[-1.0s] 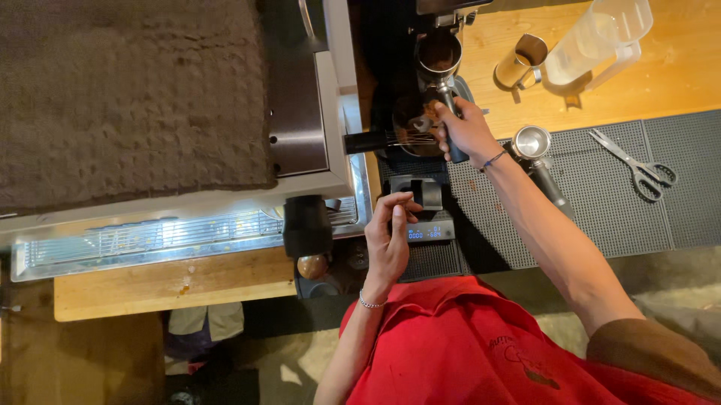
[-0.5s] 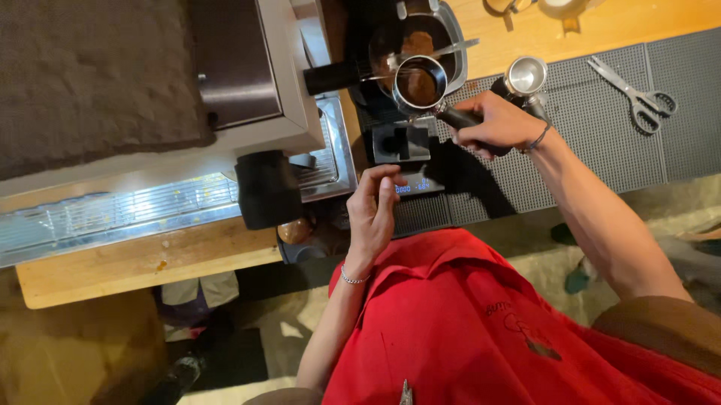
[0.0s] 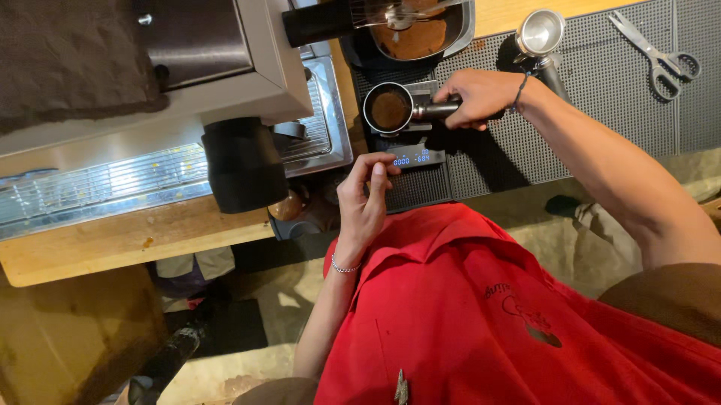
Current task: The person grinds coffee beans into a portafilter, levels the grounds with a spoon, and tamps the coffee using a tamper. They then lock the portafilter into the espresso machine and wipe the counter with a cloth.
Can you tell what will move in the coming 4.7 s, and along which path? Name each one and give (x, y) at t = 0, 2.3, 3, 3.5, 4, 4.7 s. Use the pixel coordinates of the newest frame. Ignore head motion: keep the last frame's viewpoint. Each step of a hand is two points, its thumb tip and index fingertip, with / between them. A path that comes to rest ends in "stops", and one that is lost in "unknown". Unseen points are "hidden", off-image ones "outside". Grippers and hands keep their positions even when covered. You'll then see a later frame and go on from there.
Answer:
black-handled portafilter with coffee grounds: (417, 109) (422, 112) (422, 112) (422, 112) (422, 112) (398, 149)
metal dosing ring: (388, 108) (389, 107) (389, 107) (389, 107) (389, 107) (378, 125)
long metal spoon: (417, 12) (425, 45) (416, 76) hidden hidden hidden
left hand: (380, 164)/(393, 161) (375, 168)/(391, 163) (371, 171)/(386, 166) (371, 172)/(386, 167) (383, 173)/(398, 167) (326, 224)/(342, 219)
right hand: (451, 126)/(452, 126) outside/(521, 15) (476, 18)/(481, 24) unknown

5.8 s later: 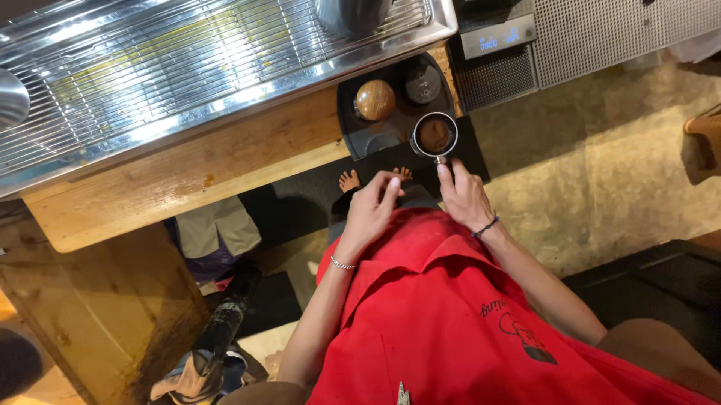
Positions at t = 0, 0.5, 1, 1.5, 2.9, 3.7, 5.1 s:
black-handled portafilter with coffee grounds: (440, 158) (431, 160) stops
metal dosing ring: (435, 134) (434, 136) (435, 142) (485, 84) (475, 86) stops
round black coffee distributor: (422, 83) (422, 83) (422, 83) (422, 83) (440, 136) (431, 142) (418, 86)
wooden-handled tamper: (375, 100) (375, 100) (375, 100) (375, 100) (375, 100) (375, 100) (430, 138)
left hand: (395, 181)/(403, 180) (452, 184)/(453, 194) (448, 184)/(444, 197) (446, 179)/(436, 199) (446, 183)/(442, 197) (444, 182)/(435, 196) (445, 186)/(441, 201)
right hand: (442, 167)/(445, 161) (425, 165)/(459, 117) (428, 171)/(432, 122) (466, 94)/(496, 58) (431, 80)/(463, 111) (429, 162)/(420, 124) (425, 148)/(437, 147)

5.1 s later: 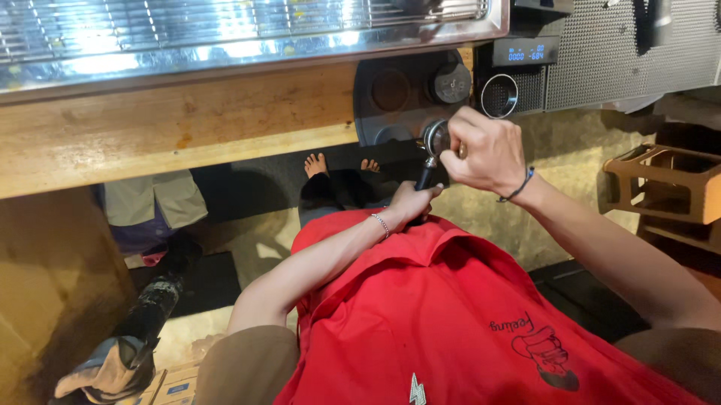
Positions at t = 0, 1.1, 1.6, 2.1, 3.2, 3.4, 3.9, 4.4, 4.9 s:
black-handled portafilter with coffee grounds: (430, 162) (434, 161) (435, 156) (343, 181) outside outside outside stops
wooden-handled tamper: (453, 139) (393, 92) (402, 88) stops
left hand: (440, 189)/(434, 203) (444, 189)/(437, 201) (446, 215)/(418, 176) (398, 226)/(389, 186) outside outside (168, 150)/(195, 159) (302, 118)/(327, 145) (185, 107)/(249, 114)
right hand: (445, 149)/(460, 150) (420, 103)/(383, 94) (411, 177)/(414, 175) (360, 243)/(368, 253) outside outside (51, 48)/(56, 76) outside outside

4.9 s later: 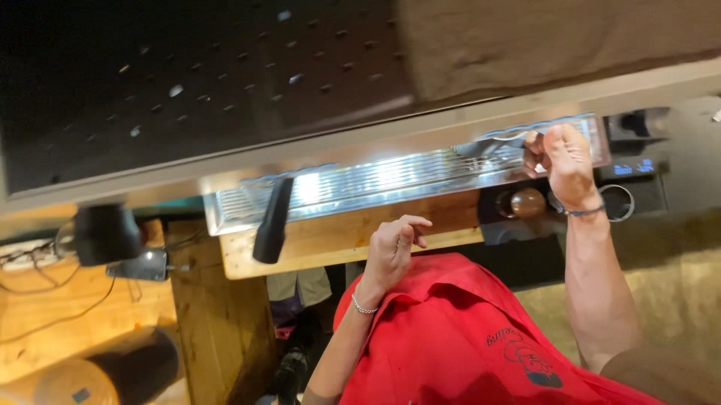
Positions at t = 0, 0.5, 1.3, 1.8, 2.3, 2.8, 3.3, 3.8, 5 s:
empty black-handled portafilter: outside outside outside outside outside outside outside outside (658, 118)
metal dosing ring: (615, 202) (615, 202) (615, 202) (615, 202) (615, 202) (615, 202) (621, 199) outside (640, 115)
steel pitcher: (487, 146) (370, 166) (329, 173) (329, 173) (329, 173) (329, 173) (329, 173) hidden hidden
left hand: (408, 228)/(431, 228) (344, 239)/(328, 204) (322, 254)/(315, 231) (363, 314)/(359, 275) (607, 383)/(630, 315) (720, 359)/outside (614, 218)/(609, 217) outside (667, 203)/(682, 161)
right hand: (553, 131)/(544, 149) (429, 158)/(424, 176) (295, 218)/(302, 170) (344, 293)/(371, 243) (631, 293)/(625, 256) outside outside outside (678, 132)/(682, 116)

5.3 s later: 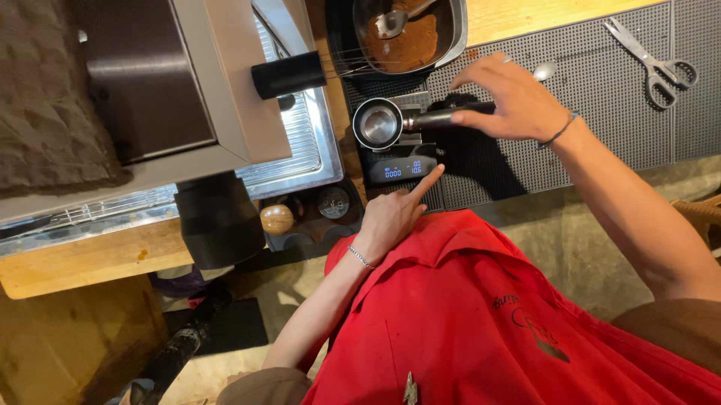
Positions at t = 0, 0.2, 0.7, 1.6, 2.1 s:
left hand: (425, 207)/(439, 167) (423, 208)/(440, 173) (425, 208)/(439, 175) (429, 212)/(405, 219) (424, 209)/(411, 213)
right hand: (454, 121)/(454, 90) (471, 100)/(470, 60) (468, 97)/(459, 68) (439, 133)/(431, 105) (431, 136)/(451, 134)

